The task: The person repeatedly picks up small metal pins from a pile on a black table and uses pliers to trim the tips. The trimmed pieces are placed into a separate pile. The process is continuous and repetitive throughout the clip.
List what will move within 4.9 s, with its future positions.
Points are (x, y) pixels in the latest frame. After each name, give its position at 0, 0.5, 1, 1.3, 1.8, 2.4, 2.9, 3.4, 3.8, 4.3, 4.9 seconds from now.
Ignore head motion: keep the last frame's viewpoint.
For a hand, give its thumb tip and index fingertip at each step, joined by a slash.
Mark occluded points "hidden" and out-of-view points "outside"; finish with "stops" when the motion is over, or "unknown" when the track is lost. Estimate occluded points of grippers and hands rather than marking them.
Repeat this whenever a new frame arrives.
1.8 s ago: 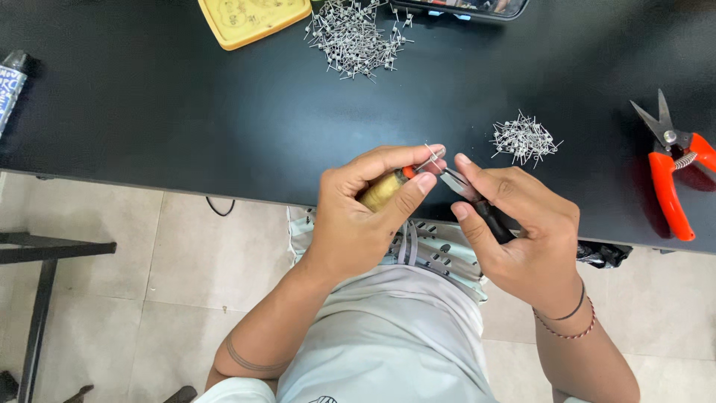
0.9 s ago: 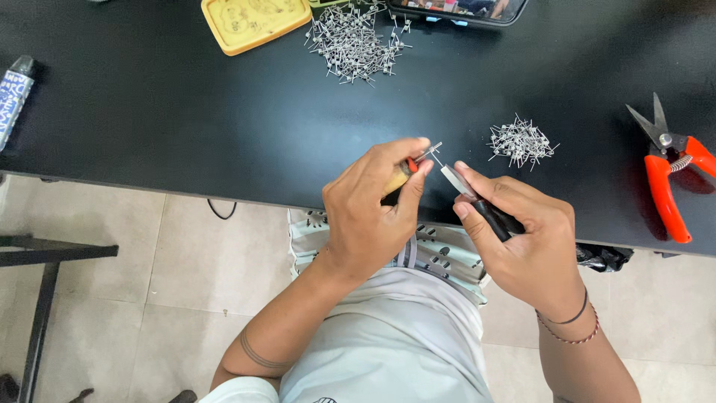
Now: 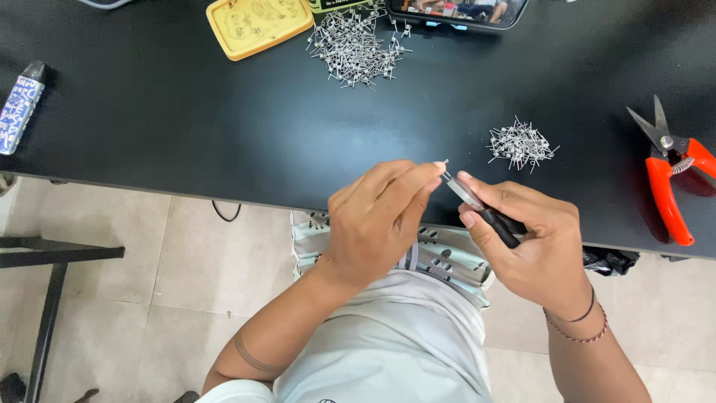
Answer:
black-handled pliers: (484, 210) (486, 211) (487, 211) (487, 213) (545, 187) (513, 163) (543, 170) (525, 199) (479, 208) (474, 215) (470, 212)
wooden-handled rod tool: (397, 189) (405, 201) (396, 201) (395, 196) (362, 149) (361, 159) (393, 213) (407, 220) (378, 206) stops
small coiled metal pin: (444, 174) (446, 174) (443, 176) (445, 179) (398, 102) hidden hidden hidden hidden hidden hidden
small coiled metal pin: hidden hidden hidden hidden hidden hidden hidden (466, 191) (429, 180) (426, 183) (426, 176)
left hand: (429, 177)/(437, 169) (438, 187)/(438, 170) (441, 192)/(438, 159) (437, 180)/(441, 176) (382, 130)/(369, 67) (387, 143)/(372, 102) (433, 207)/(444, 170) (449, 214)/(461, 184) (420, 189)/(430, 172) (423, 194)/(421, 181) (417, 176)/(408, 186)
right hand: (462, 212)/(460, 178) (462, 211)/(459, 178) (463, 213)/(461, 177) (464, 217)/(462, 181) (531, 179)/(530, 182) (500, 154)/(500, 162) (498, 161)/(500, 178) (460, 197)/(479, 192) (465, 220)/(458, 185) (448, 216)/(450, 184) (449, 219)/(447, 184)

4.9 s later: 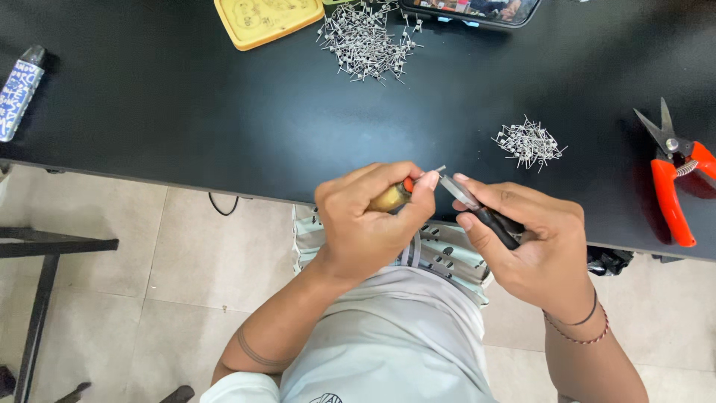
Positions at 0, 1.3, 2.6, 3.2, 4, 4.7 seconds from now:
black-handled pliers: (480, 209) (474, 200) (480, 208) (480, 209) (487, 217) (534, 161)
wooden-handled rod tool: (390, 197) (392, 184) (390, 193) (401, 199) (394, 201) (363, 153)
small coiled metal pin: (437, 172) (432, 154) (436, 168) (438, 175) (444, 180) hidden
left hand: (429, 172)/(420, 181) (420, 164)/(427, 146) (426, 181)/(428, 161) (428, 187)/(432, 171) (432, 182)/(439, 180) (390, 134)/(361, 79)
right hand: (459, 215)/(458, 180) (454, 206)/(455, 173) (459, 214)/(455, 184) (460, 214)/(455, 186) (466, 222)/(464, 188) (526, 156)/(526, 161)

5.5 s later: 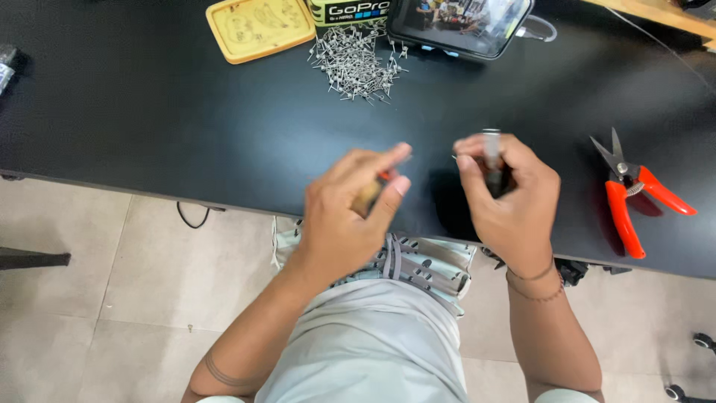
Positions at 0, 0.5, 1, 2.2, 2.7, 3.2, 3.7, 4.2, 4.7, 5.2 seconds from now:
black-handled pliers: (493, 171) (494, 210) (463, 214) (462, 214) (461, 212) (463, 212) (471, 222) (475, 220) (474, 218) (479, 227)
wooden-handled rod tool: (368, 193) (390, 208) (374, 202) (372, 199) (379, 200) (386, 189) (387, 196) (388, 203) (398, 196) (396, 210)
small coiled metal pin: (455, 157) (444, 183) (423, 177) (416, 168) (422, 173) (419, 166) (428, 185) (431, 180) (440, 184) (441, 196)
left hand: (402, 181)/(406, 148) (435, 196)/(440, 180) (414, 183)/(419, 175) (413, 185)/(418, 169) (418, 183)/(424, 170) (409, 171)/(409, 159) (413, 192)/(424, 183) (426, 193)/(428, 175) (425, 184)/(437, 181) (427, 207)/(439, 197)
right hand: (466, 153)/(462, 158) (452, 196)/(457, 184) (442, 216)/(444, 179) (444, 213)/(447, 180) (442, 214)/(444, 182) (445, 218)/(444, 186) (451, 225)/(448, 195) (453, 224)/(450, 194) (455, 221)/(452, 194) (457, 227)/(455, 201)

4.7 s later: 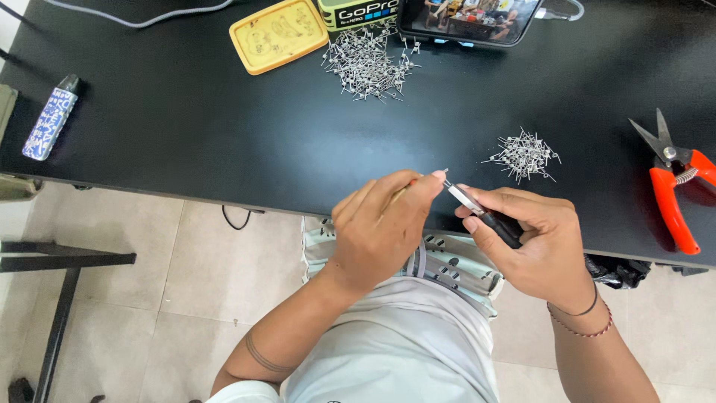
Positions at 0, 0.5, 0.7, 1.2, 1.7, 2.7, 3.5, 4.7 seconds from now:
black-handled pliers: (484, 215) (490, 224) (489, 220) (501, 229) (501, 237) (532, 268) (518, 168) (485, 221)
wooden-handled rod tool: (399, 195) (399, 208) (399, 214) (395, 210) (395, 224) (376, 233) (359, 180) (386, 211)
small coiled metal pin: (445, 181) (448, 194) (445, 190) (442, 192) (445, 212) hidden hidden hidden
left hand: (428, 181)/(437, 178) (431, 205)/(445, 195) (442, 202)/(441, 177) (429, 196)/(435, 194) (435, 221)/(437, 212) (410, 219)/(387, 244) (394, 172)/(389, 145) (423, 193)/(419, 172)
right hand: (465, 219)/(460, 191) (468, 224)/(464, 198) (468, 223)/(464, 195) (477, 235)/(478, 196) (478, 230)/(481, 205) (511, 258)/(513, 229) (501, 148)/(498, 155) (470, 230)/(463, 192)

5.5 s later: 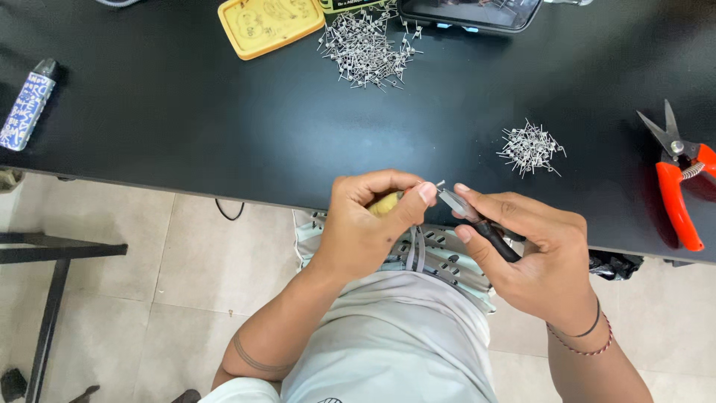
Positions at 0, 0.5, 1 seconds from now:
small coiled metal pin: (436, 188) (438, 184) (431, 170)
left hand: (430, 190)/(431, 205) (428, 184)/(422, 161) (430, 190)/(432, 169)
right hand: (458, 227)/(460, 191) (467, 224)/(470, 186) (459, 212)/(465, 181)

